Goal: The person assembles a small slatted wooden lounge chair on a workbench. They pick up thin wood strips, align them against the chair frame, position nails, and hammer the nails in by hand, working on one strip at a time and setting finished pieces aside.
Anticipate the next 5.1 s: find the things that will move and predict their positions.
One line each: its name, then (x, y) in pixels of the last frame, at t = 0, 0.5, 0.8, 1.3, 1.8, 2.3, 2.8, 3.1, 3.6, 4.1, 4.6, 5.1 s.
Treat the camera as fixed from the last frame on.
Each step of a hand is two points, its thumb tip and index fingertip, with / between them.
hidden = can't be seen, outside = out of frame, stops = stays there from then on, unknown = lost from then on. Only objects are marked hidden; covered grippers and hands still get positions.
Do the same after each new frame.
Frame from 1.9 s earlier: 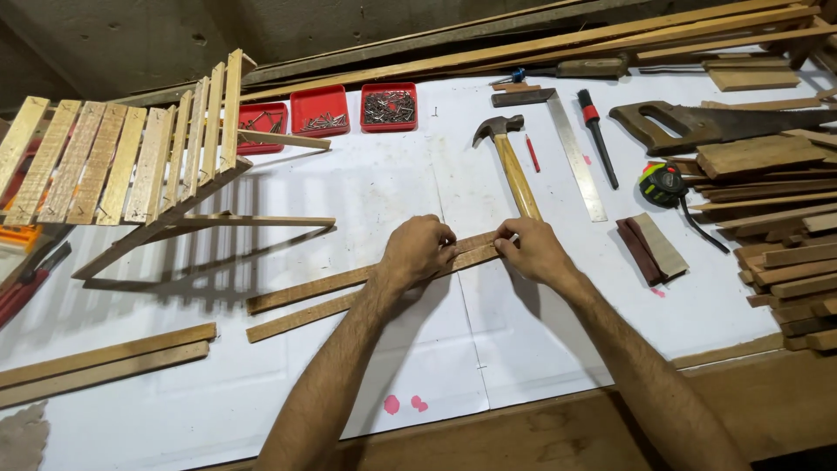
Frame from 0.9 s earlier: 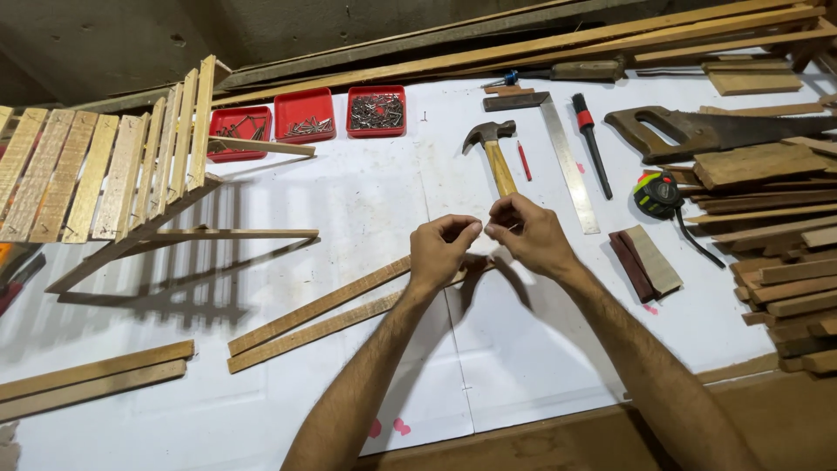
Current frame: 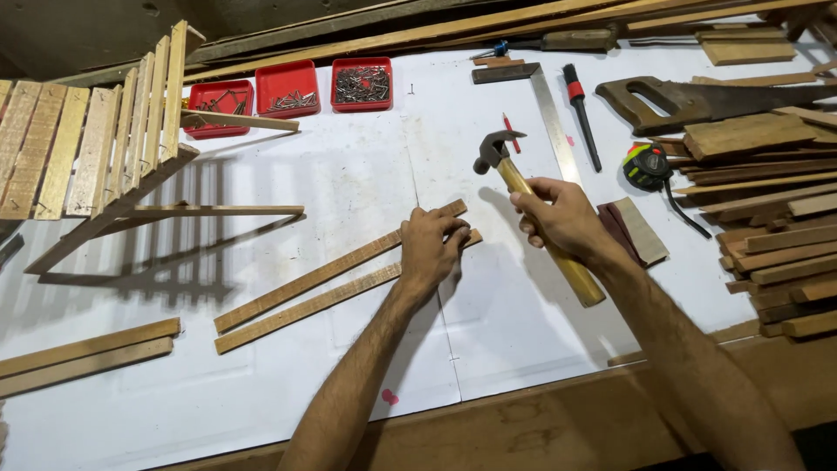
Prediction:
claw hammer with wooden handle: (534, 212) (546, 260) (543, 270) (539, 273) (534, 270) (533, 270) (527, 269) (528, 265) (535, 232) (543, 233) stops
thin wood strip: (349, 289) (348, 294) (350, 292) (347, 294) (345, 293) (347, 293) (345, 294) (346, 294) (344, 301) (334, 304) (329, 305) (328, 289)
left hand: (469, 233)/(465, 230) (472, 232)/(468, 229) (473, 234)/(469, 230) (471, 238)/(468, 232) (471, 239)/(466, 233) (467, 239)/(459, 228) (452, 235)/(446, 231) (453, 238)/(447, 235) (437, 226)/(439, 216) (432, 222)/(435, 212) stops
right hand: (514, 197)/(510, 198) (525, 249)/(522, 237) (522, 259)/(520, 249) (514, 260)/(519, 268) (510, 260)/(516, 264) (511, 259)/(517, 262) (508, 263)/(512, 266) (507, 258)/(511, 258) (516, 232)/(526, 210) (456, 251)/(470, 242) (463, 249)/(461, 236) (455, 219)/(454, 210)

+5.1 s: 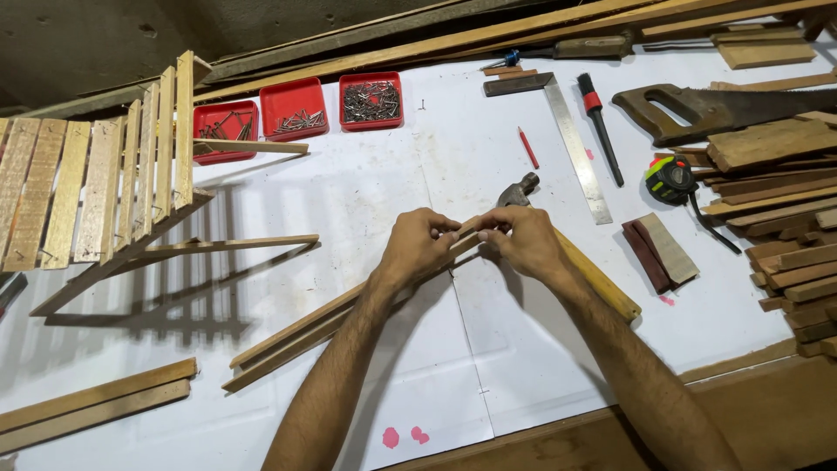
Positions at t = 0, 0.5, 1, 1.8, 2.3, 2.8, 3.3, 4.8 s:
thin wood strip: (357, 292) (362, 286) (366, 290) (368, 292) (363, 294) (365, 289) (367, 287) (374, 298)
thin wood strip: (353, 314) (355, 316) (360, 325) (371, 310) (360, 322) (373, 296) (393, 287) (399, 294)
left hand: (456, 234)/(458, 227) (455, 229)/(460, 222) (459, 230)/(464, 223) (466, 234)/(455, 228) (462, 237)/(454, 238) (473, 228)/(467, 216) stops
right hand: (480, 235)/(478, 226) (485, 217)/(487, 210) (490, 216)/(489, 211) (490, 230)/(490, 216) (492, 240)/(492, 222) (503, 230)/(501, 213) (506, 225)/(503, 210) (504, 217)/(500, 207)

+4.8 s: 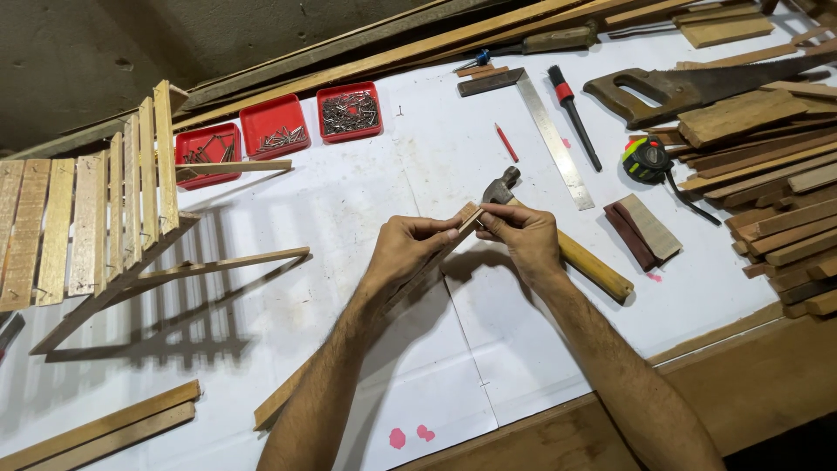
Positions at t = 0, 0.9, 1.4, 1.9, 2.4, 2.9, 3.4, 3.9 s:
thin wood strip: (365, 311) (381, 289) (371, 286) (371, 284) (337, 321) (331, 323) (334, 318) (330, 311)
thin wood strip: (388, 305) (387, 294) (375, 291) (375, 289) (354, 317) (331, 345) (341, 325) (337, 319)
left hand: (454, 237)/(454, 225) (432, 232)/(432, 224) (423, 218)/(421, 213) (419, 220)/(418, 215) (417, 219)/(412, 215) (419, 229)/(413, 219) (415, 233)/(408, 226) (407, 231)/(407, 224)
right hand: (486, 218)/(481, 208) (452, 210)/(448, 204) (438, 198)/(433, 193) (436, 198)/(430, 194) (431, 199)/(426, 196) stops

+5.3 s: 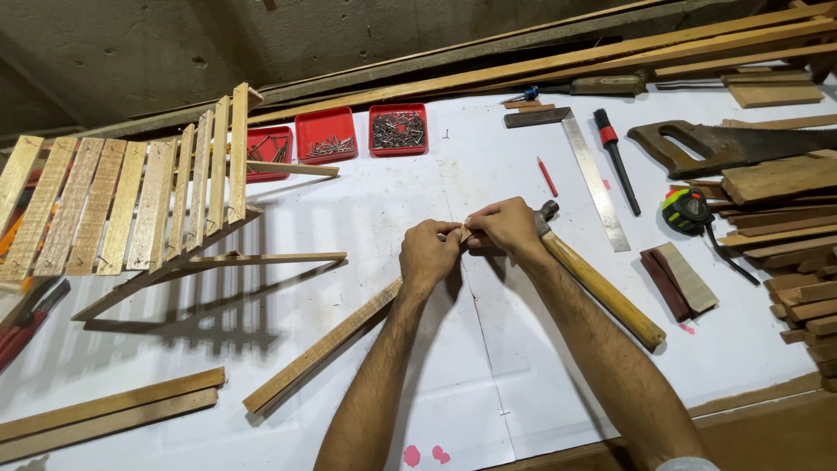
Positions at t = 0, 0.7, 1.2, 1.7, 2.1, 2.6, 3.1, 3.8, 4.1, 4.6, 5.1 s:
claw hammer with wooden handle: (585, 275) (570, 268) (537, 245) (507, 258) (513, 258) (517, 254) (577, 248) (570, 249) stops
thin wood strip: (360, 318) (362, 310) (362, 306) (359, 305) (361, 308) (362, 302) (362, 313) (356, 318) (419, 298) (447, 251) (451, 241)
thin wood strip: (365, 327) (367, 317) (368, 313) (364, 312) (365, 315) (366, 309) (367, 320) (361, 326) (425, 300) (452, 254) (456, 241)
left hand: (459, 230)/(458, 229) (455, 227)/(455, 226) (455, 226)/(456, 225) (453, 225)/(453, 224) (456, 224)/(453, 224) (455, 224)/(454, 222) (460, 232)/(456, 230) (422, 279)/(410, 263) (440, 242)/(423, 235) (438, 259)/(436, 252) (441, 240)/(444, 237)
right hand: (472, 220)/(470, 223) (517, 244)/(543, 220) (506, 215)/(505, 208) (488, 229)/(489, 226) (488, 233)/(488, 224) (496, 228)/(494, 224) (534, 229)/(536, 205) (470, 266)/(473, 253) (426, 280)/(418, 278) (450, 226)/(446, 233) (447, 235)/(445, 243)

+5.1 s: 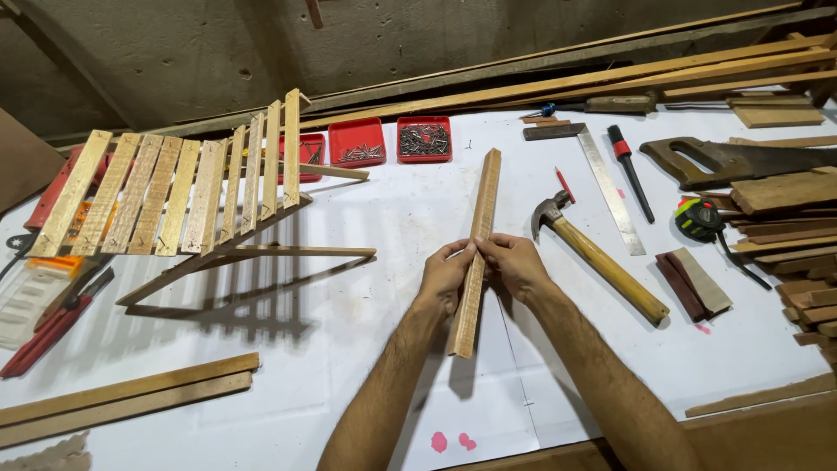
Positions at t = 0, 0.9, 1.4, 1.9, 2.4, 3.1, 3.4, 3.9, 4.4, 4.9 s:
thin wood strip: (480, 245) (479, 233) (481, 230) (482, 229) (478, 215) (477, 213) (475, 215) (480, 216) (478, 221) (474, 215)
thin wood strip: (485, 245) (484, 234) hidden hidden hidden hidden hidden (485, 218) (483, 223) (479, 217)
left hand: (471, 243)/(473, 242) (474, 268)/(469, 254) (475, 264)/(470, 256) (475, 261)/(473, 252) (467, 278)/(463, 273) (464, 276)/(458, 271) (463, 279)/(459, 276) (470, 278)/(469, 277) (474, 281)/(475, 282) (451, 249)/(446, 246)
right hand: (477, 239)/(474, 247) (479, 252)/(482, 253) (479, 257)/(478, 260) (478, 254)/(478, 258) (472, 239)/(473, 244) (467, 253)/(469, 263) (466, 254)/(467, 263) (472, 255)/(475, 265) (478, 257)/(481, 263) (469, 234)/(472, 236)

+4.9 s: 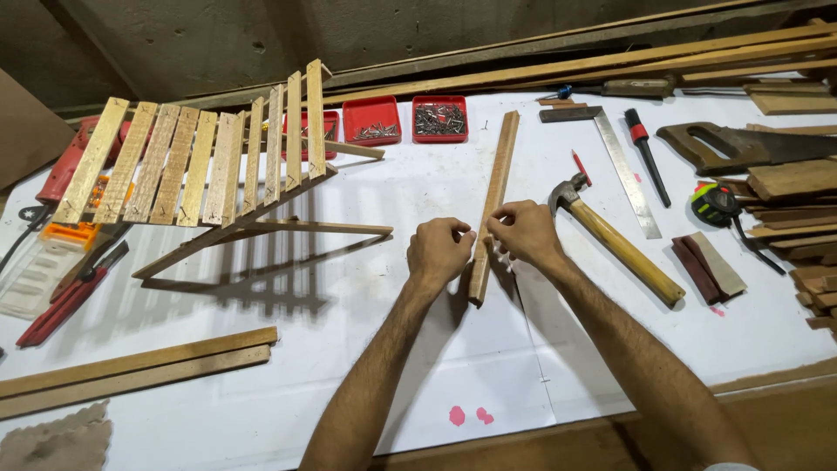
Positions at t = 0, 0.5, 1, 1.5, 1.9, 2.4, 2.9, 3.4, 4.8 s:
thin wood strip: (494, 203) (474, 196) (474, 196) (474, 196) (481, 197) (488, 212) (501, 166) (377, 220) (380, 258)
thin wood strip: (500, 204) (480, 198) (480, 198) (480, 198) (486, 200) (493, 213) (508, 167) (378, 228) (383, 266)
left hand: (472, 236)/(466, 233) (433, 136)/(428, 133) (416, 114)/(410, 112) (419, 115)/(412, 110) (474, 189)/(461, 184) (493, 233)/(474, 222) (522, 208)/(500, 201) (486, 215)/(470, 220) (454, 219)/(448, 205)
right hand: (491, 222)/(492, 224) (443, 133)/(442, 131) (417, 113)/(414, 110) (421, 114)/(423, 114) (479, 146)/(483, 146) (511, 233)/(509, 232) (519, 248)/(519, 244) (504, 224)/(498, 211) (504, 184)/(494, 184)

